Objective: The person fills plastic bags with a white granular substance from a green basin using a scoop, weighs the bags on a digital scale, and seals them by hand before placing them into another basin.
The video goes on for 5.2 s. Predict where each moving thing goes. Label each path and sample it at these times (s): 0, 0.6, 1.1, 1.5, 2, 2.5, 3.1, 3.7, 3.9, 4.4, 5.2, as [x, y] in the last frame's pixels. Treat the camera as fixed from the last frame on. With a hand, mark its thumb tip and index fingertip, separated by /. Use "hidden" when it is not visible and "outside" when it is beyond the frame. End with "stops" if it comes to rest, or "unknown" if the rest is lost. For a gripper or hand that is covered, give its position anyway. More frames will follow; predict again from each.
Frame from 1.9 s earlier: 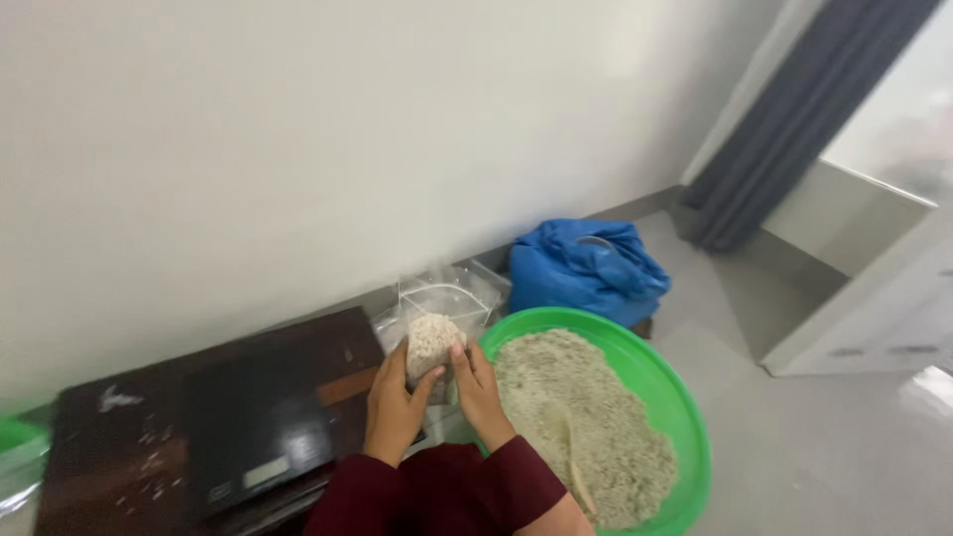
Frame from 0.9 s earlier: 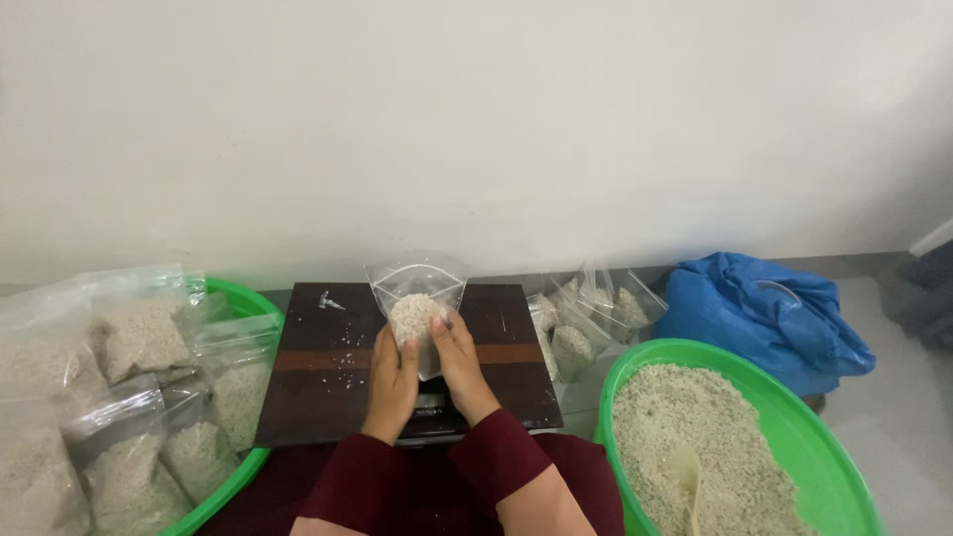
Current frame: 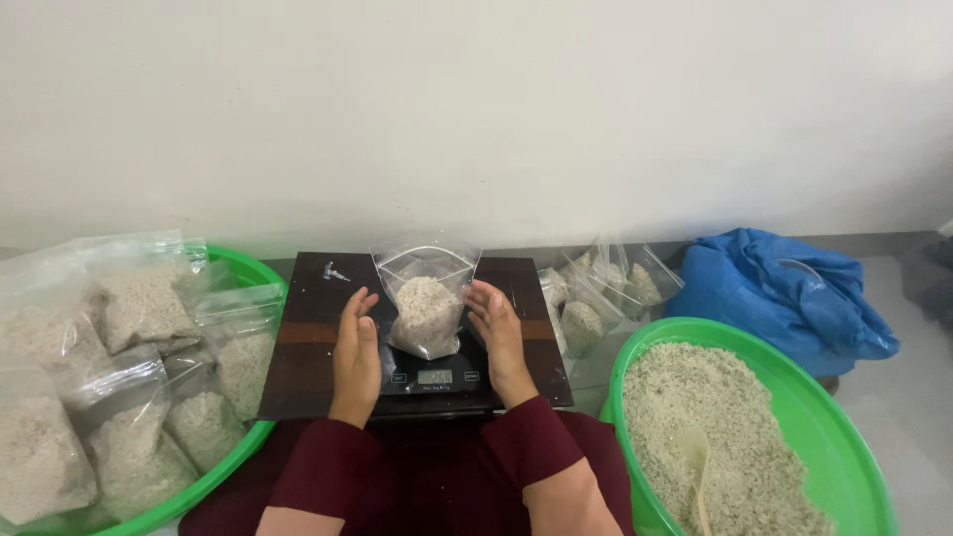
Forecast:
zip bag filled with white granules: [426, 304] [426, 304] [433, 299] [597, 330] [677, 394] [667, 406] [677, 414] [680, 429] [683, 429] [685, 422] [687, 417]
wooden spoon: [697, 469] [697, 469] [697, 469] [697, 469] [697, 469] [682, 467] [688, 429] [777, 407] [773, 402] [765, 412] [753, 406]
left hand: [362, 315]/[364, 289] [368, 315]/[369, 288] [426, 319]/[416, 283] [609, 372]/[568, 322] [700, 419]/[657, 372] [679, 432]/[642, 388] [678, 438]/[652, 371] [676, 453]/[668, 384] [675, 453]/[668, 383] [675, 449]/[662, 382] [681, 444]/[666, 384]
right hand: [499, 292]/[474, 281] [479, 300]/[463, 288] [466, 315]/[456, 295] [641, 350]/[626, 331] [732, 439]/[720, 422] [680, 491]/[683, 495] [696, 461]/[697, 452] [777, 435]/[783, 433] [772, 441]/[780, 442] [766, 447]/[769, 446] [754, 439]/[748, 437]

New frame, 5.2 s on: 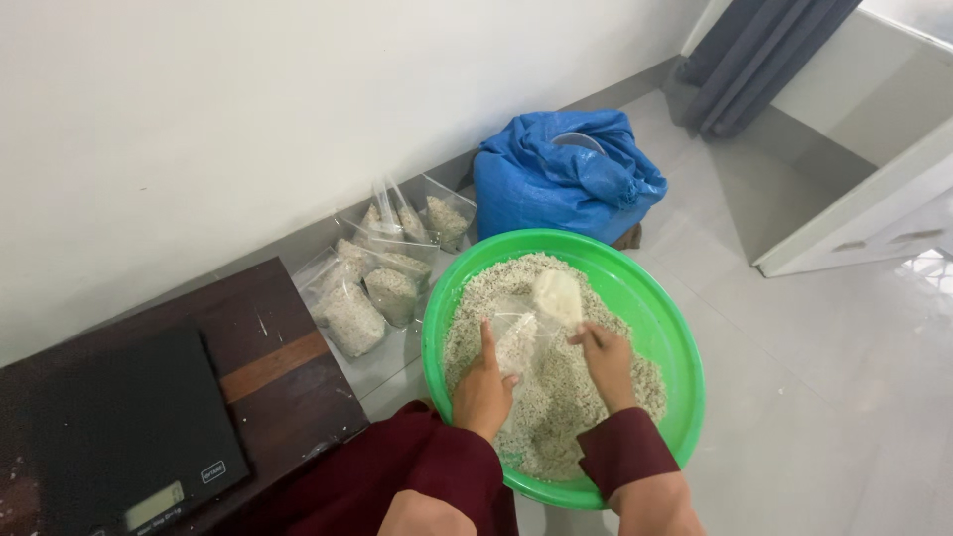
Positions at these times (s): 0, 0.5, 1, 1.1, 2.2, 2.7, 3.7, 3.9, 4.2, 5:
zip bag filled with white granules: [514, 347] [514, 346] [515, 344] [515, 344] [529, 332] [502, 300] [99, 371] [99, 377] [114, 376] [123, 372]
wooden spoon: [566, 305] [575, 300] [554, 369] [553, 369] [557, 393] stops
left hand: [516, 376]/[484, 324] [515, 378]/[484, 327] [514, 375]/[481, 326] [513, 376]/[481, 325] [530, 354]/[501, 309] [507, 329]/[474, 287] [66, 405]/outside [78, 414]/[1, 380] [58, 427]/outside outside
right hand: [581, 331]/[577, 328] [595, 330]/[599, 318] [573, 361]/[575, 378] [570, 364]/[571, 365] [533, 349]/[556, 350] [521, 323]/[530, 311] [98, 389]/[124, 338] [116, 392]/[125, 344] [132, 384]/[135, 338] [189, 342]/[182, 329]

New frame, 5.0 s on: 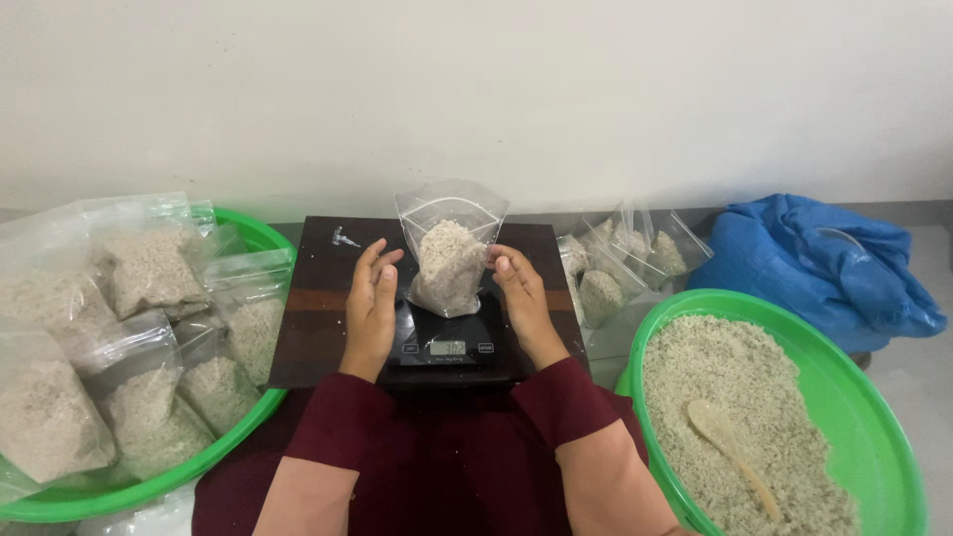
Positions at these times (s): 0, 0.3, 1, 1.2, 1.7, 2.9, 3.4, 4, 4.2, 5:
zip bag filled with white granules: [448, 258] [448, 258] [448, 257] [449, 277] [470, 373] [470, 381] [469, 351] [427, 294] [289, 298] [260, 304]
left hand: [387, 267]/[382, 239] [389, 266]/[385, 240] [410, 217]/[411, 209] [411, 234]/[412, 227] [406, 334]/[422, 327] [460, 333]/[447, 325] [444, 295]/[453, 297] [328, 233]/[390, 233] [134, 238]/[209, 224] [184, 273]/[202, 272]
right hand: [501, 257]/[487, 247] [499, 257]/[487, 247] [487, 219]/[485, 211] [497, 237]/[494, 228] [545, 316]/[534, 314] [487, 330]/[497, 319] [508, 278]/[484, 285] [485, 215]/[439, 226] [329, 191]/[288, 200] [239, 253]/[271, 226]

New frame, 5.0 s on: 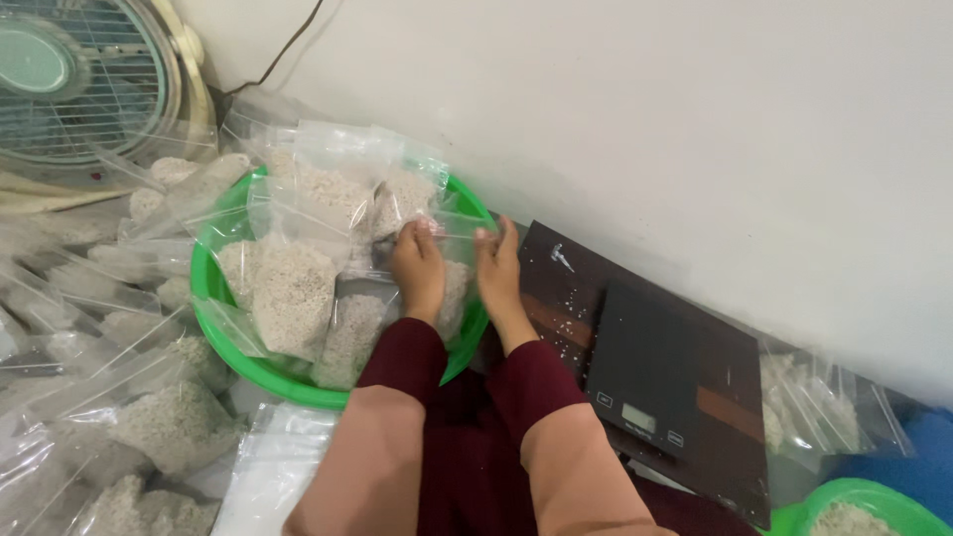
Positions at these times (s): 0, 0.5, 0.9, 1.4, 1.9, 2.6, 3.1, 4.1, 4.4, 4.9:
clear zip bag: hidden hidden hidden hidden [282, 461] [303, 405] [544, 349] [727, 399] [735, 404] [756, 406]
left hand: [420, 223]/[427, 226] [461, 221]/[427, 195] [391, 232]/[379, 208] [210, 442]/[201, 434] [265, 452]/[247, 445] [243, 446]/[223, 434] [564, 400]/[547, 355] [778, 494]/[759, 428] [784, 511]/[759, 429] [737, 448]/[759, 432]
right hand: [478, 230]/[503, 215] [461, 248]/[501, 210] [432, 276]/[448, 239] [268, 469]/[273, 419] [290, 470]/[297, 410] [358, 386]/[350, 383] [569, 373]/[565, 346] [757, 448]/[745, 420] [765, 455]/[751, 425] [744, 444]/[748, 422]

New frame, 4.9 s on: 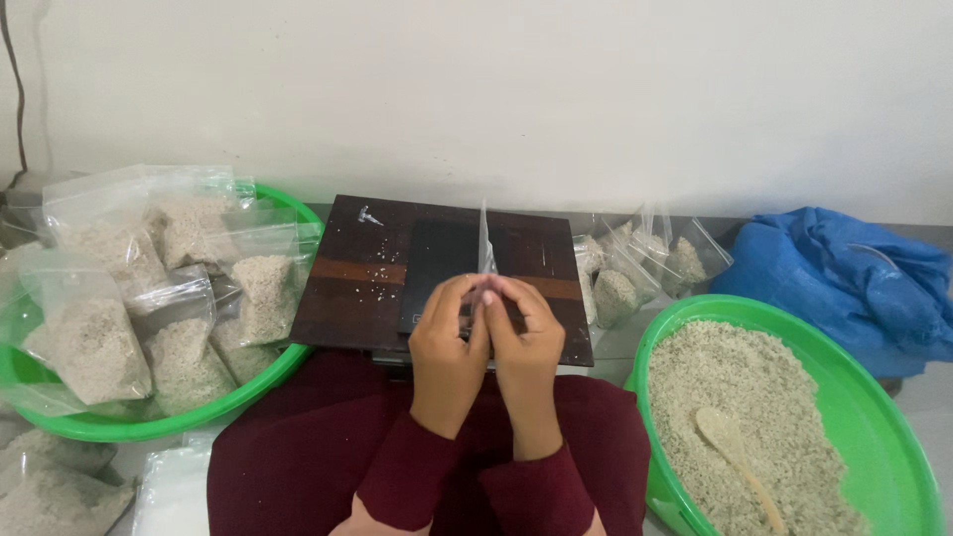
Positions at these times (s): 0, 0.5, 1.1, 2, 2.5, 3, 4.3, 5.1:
wooden spoon: [737, 459] [737, 459] [737, 459] [737, 459] [737, 459] [737, 459] [721, 441] [736, 410]
clear zip bag: [485, 261] [498, 271] [493, 274] [482, 271] [492, 282] [573, 265] [699, 375] [710, 405]
left hand: [484, 301]/[490, 279] [490, 321]/[504, 251] [550, 326]/[493, 239] [530, 320]/[475, 250] [518, 305]/[474, 247] [580, 301]/[544, 214] [715, 406]/[678, 338] [735, 420]/[695, 346]
right hand: [490, 295]/[487, 277] [527, 275]/[513, 277] [529, 268]/[514, 264] [491, 291]/[504, 241] [536, 280]/[512, 253] [624, 270]/[623, 249] [748, 468]/[750, 470] [758, 440]/[759, 433]

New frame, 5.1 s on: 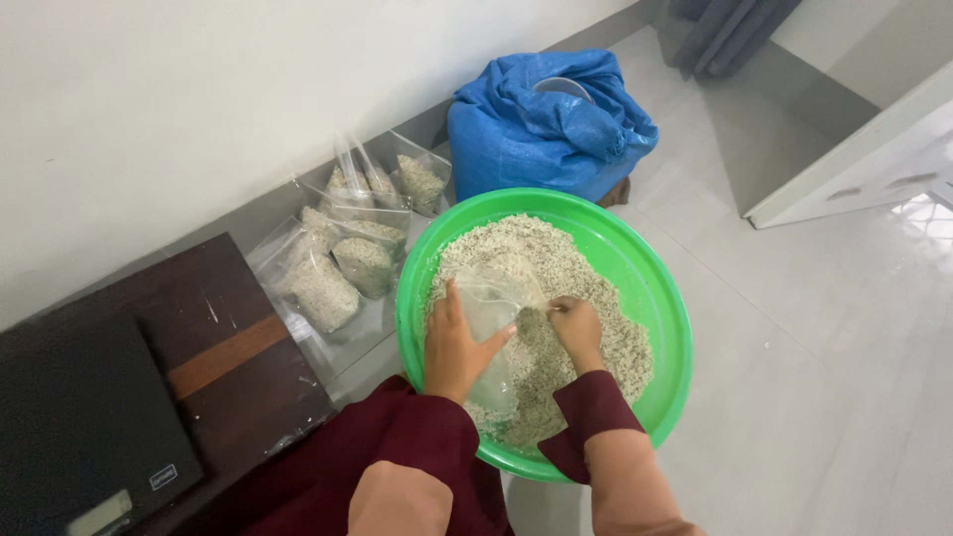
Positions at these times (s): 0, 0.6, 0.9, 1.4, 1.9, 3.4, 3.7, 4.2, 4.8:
wooden spoon: [529, 290] [557, 272] [551, 274] [539, 278] [573, 307] [547, 269] [568, 293] [518, 354] [554, 267]
clear zip bag: [488, 331] [496, 315] [496, 314] [499, 300] [485, 289] [499, 297] [492, 301] [484, 298] [497, 303]
left hand: [514, 331]/[449, 279] [512, 325]/[466, 263] [518, 331]/[462, 267] [513, 330]/[465, 276] [505, 310]/[448, 259] [515, 325]/[466, 270] [511, 320]/[457, 263] [504, 312]/[447, 259] [512, 326]/[466, 271]
right hand: [553, 310]/[553, 301] [579, 304]/[579, 289] [575, 305]/[578, 290] [564, 311]/[563, 294] [592, 334]/[594, 335] [568, 304]/[571, 289] [581, 319]/[589, 313] [536, 354]/[537, 356] [571, 300]/[571, 289]

